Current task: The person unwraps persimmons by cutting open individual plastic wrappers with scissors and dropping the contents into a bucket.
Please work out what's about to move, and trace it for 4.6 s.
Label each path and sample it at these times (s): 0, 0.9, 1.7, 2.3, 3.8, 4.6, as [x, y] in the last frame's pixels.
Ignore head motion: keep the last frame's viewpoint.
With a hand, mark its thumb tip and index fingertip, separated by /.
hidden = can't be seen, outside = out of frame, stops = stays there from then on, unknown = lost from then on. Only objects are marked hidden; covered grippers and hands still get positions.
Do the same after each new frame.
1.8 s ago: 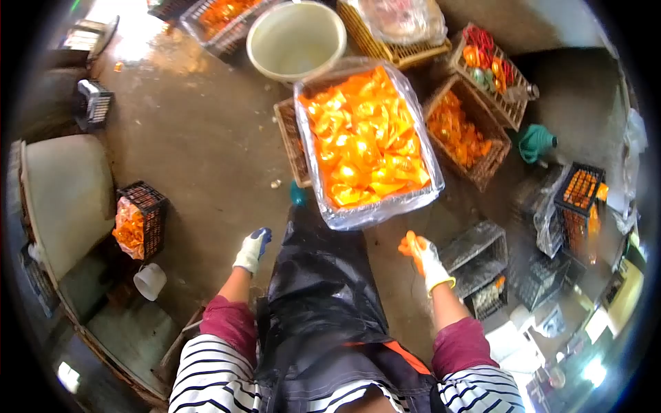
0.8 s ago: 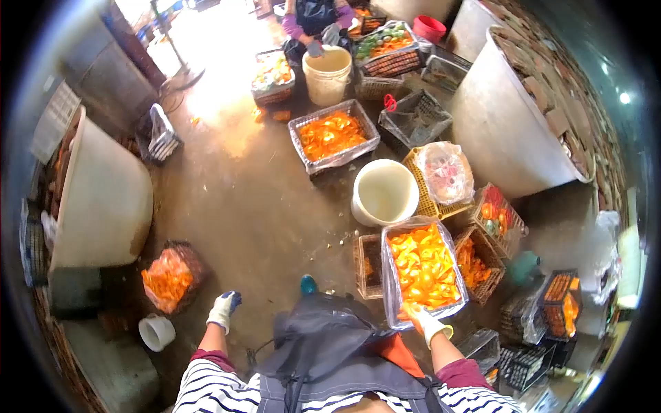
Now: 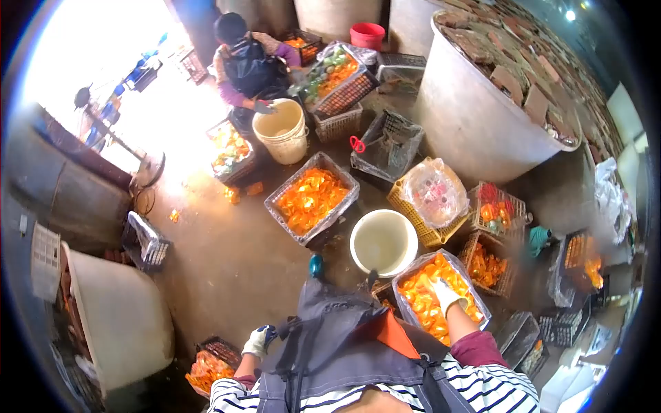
left hand: [274, 332]/[275, 328] [336, 211]/[339, 214] [391, 162]/[392, 162] [402, 187]/[396, 184] [458, 219]/[452, 222] [449, 258]/[445, 262]
right hand: [424, 284]/[424, 284] [413, 321]/[405, 326] [364, 286]/[357, 289] [325, 310]/[318, 306] [338, 232]/[340, 230] [345, 195]/[342, 188]

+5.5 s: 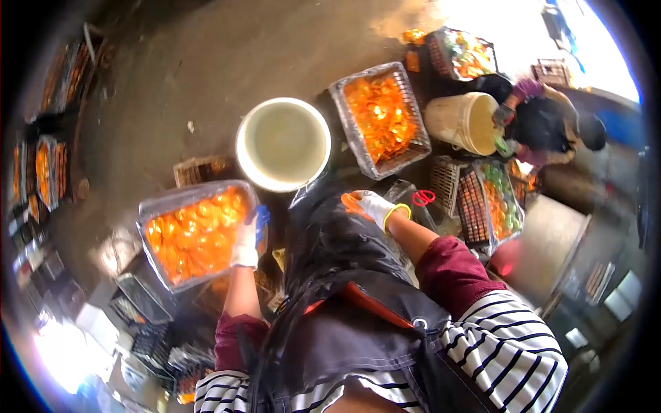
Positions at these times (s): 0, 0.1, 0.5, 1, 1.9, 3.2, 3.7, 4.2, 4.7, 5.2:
red-handled scissors: [423, 198] [423, 198] hidden hidden [417, 198] [293, 188] [299, 225] [287, 206] [296, 186] [301, 169]
left hand: [256, 210]/[262, 214] [257, 206]/[265, 207] [288, 163]/[284, 153] [292, 174]/[289, 166] [297, 211]/[292, 206] [268, 194]/[272, 179] [279, 233]/[292, 212] [259, 215]/[274, 195] [257, 209]/[250, 194] [223, 237]/[216, 223]
right hand: [344, 197]/[343, 204] [334, 189]/[338, 198] [323, 161]/[326, 167] [326, 160]/[327, 163] [417, 206]/[423, 198] [307, 173]/[298, 171] [306, 233]/[298, 235] [300, 209]/[282, 205] [288, 197]/[280, 180] [297, 174]/[288, 168]

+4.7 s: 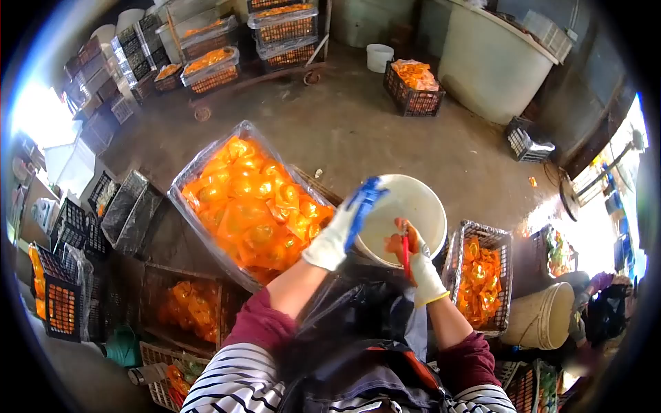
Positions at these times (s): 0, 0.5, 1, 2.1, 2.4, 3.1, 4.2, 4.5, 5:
red-handled scissors: [405, 244] [414, 240] [411, 244] [409, 242] [410, 243] [403, 241] [421, 241] [412, 240] [407, 246]
left hand: [376, 200]/[381, 186] [307, 196]/[312, 186] [269, 227]/[258, 208] [220, 187]/[221, 180] [239, 212]/[221, 197] [297, 280]/[300, 256] [283, 208]/[275, 188] [285, 222]/[274, 202] [283, 222]/[276, 209]
right hand: [396, 240]/[400, 220] [415, 233]/[406, 227] [404, 232]/[399, 230] [403, 233]/[397, 232] [402, 235]/[398, 229] [392, 237]/[390, 231] [419, 237]/[421, 226] [404, 237]/[404, 230] [400, 241]/[401, 231]

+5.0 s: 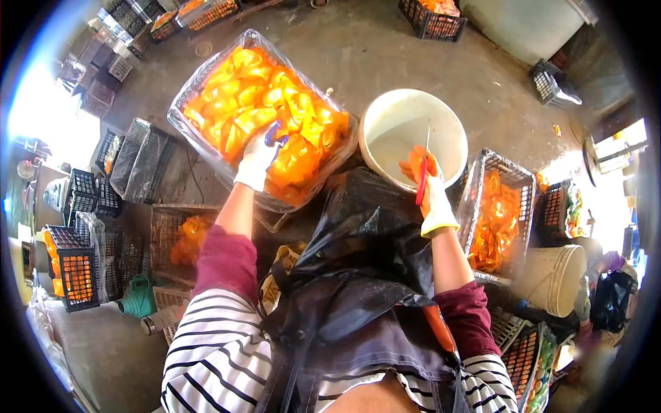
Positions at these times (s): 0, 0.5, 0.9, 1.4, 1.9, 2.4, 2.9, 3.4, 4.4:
red-handled scissors: [424, 165] [420, 165] [417, 164] [416, 161] [404, 142] [374, 135] [415, 139] [437, 161] [428, 160]
plastic-lined crate full of orange packets: [264, 117] [264, 117] [264, 117] [264, 117] [264, 117] [278, 124] stops
left hand: [286, 138]/[279, 125] [291, 134]/[285, 130] [249, 121]/[233, 107] [292, 212]/[301, 191] [249, 158]/[222, 157] [255, 137]/[232, 134] [240, 163]/[220, 157] [319, 240]/[315, 230] [325, 197]/[320, 189]
right hand: [417, 158]/[418, 148] [412, 157]/[414, 148] [408, 156]/[410, 148] [409, 158]/[408, 148] [395, 139]/[393, 136] [368, 133]/[360, 129] [409, 133]/[403, 126] [433, 148]/[432, 148] [411, 162]/[432, 154]

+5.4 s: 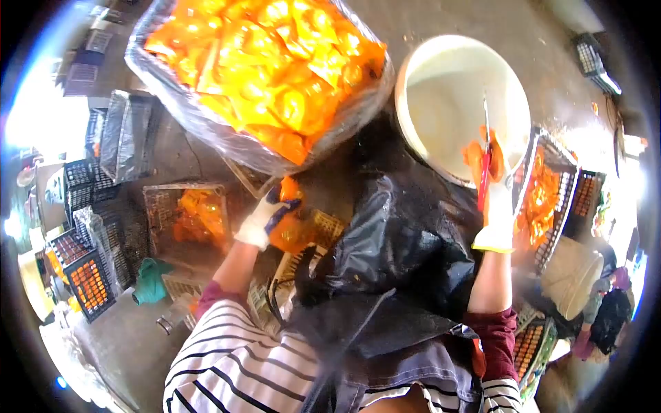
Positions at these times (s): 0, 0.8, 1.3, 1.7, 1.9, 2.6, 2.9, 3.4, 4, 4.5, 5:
red-handled scissors: [486, 155] [478, 152] [487, 140] [463, 138] [435, 148] [469, 179] [477, 153] [501, 136] [468, 155] [460, 152] [469, 147]
orange plastic-wrapped persimmon: [292, 233] [274, 222] [286, 208] [295, 199] [299, 194] [383, 202] [501, 143] [490, 93] [454, 104] [452, 103] [457, 93]
left hand: [298, 202]/[291, 180] [238, 153]/[231, 136] [287, 200]/[288, 202] [307, 198]/[305, 192] [311, 203]/[299, 183] [298, 126]/[347, 115] [460, 102]/[459, 86] [451, 62]/[452, 61] [411, 62]/[422, 55] [426, 63]/[427, 58] [430, 72]/[431, 69]
right hand: [479, 152]/[486, 132] [465, 150]/[475, 132] [479, 133]/[479, 126] [458, 128]/[461, 116] [435, 145]/[431, 144] [468, 180]/[458, 173] [467, 153]/[466, 138] [495, 128]/[492, 112] [462, 161]/[457, 145] [448, 157]/[445, 141] [461, 146]/[457, 141]

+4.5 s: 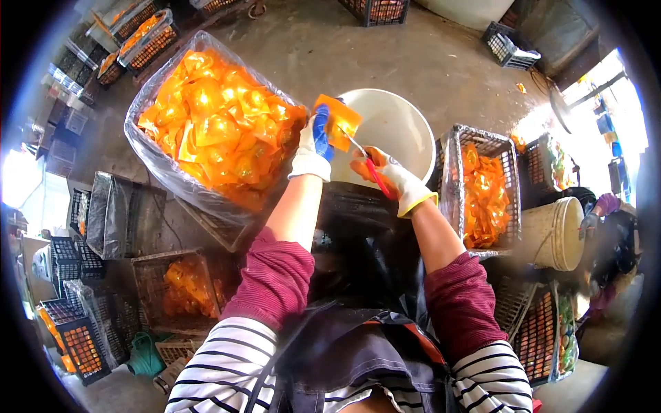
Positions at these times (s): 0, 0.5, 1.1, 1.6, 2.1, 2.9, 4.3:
red-handled scissors: [368, 159] [374, 154] [376, 154] [377, 156] [381, 150] [377, 153] [380, 145]
orange plastic-wrapped persimmon: [337, 122] [346, 117] [360, 123] [358, 124] [369, 122] [366, 122] [369, 113]
left hand: [324, 107]/[328, 104] [333, 114]/[338, 113] [356, 132]/[354, 128] [352, 131]/[349, 122] [356, 119]/[358, 115] [354, 119]/[355, 122] [350, 127]/[343, 115]
right hand: [357, 165]/[355, 157] [365, 154]/[366, 155] [368, 156]/[368, 157] [368, 156]/[368, 157] [370, 149]/[368, 151] [368, 154]/[366, 152] [375, 152]/[373, 143]

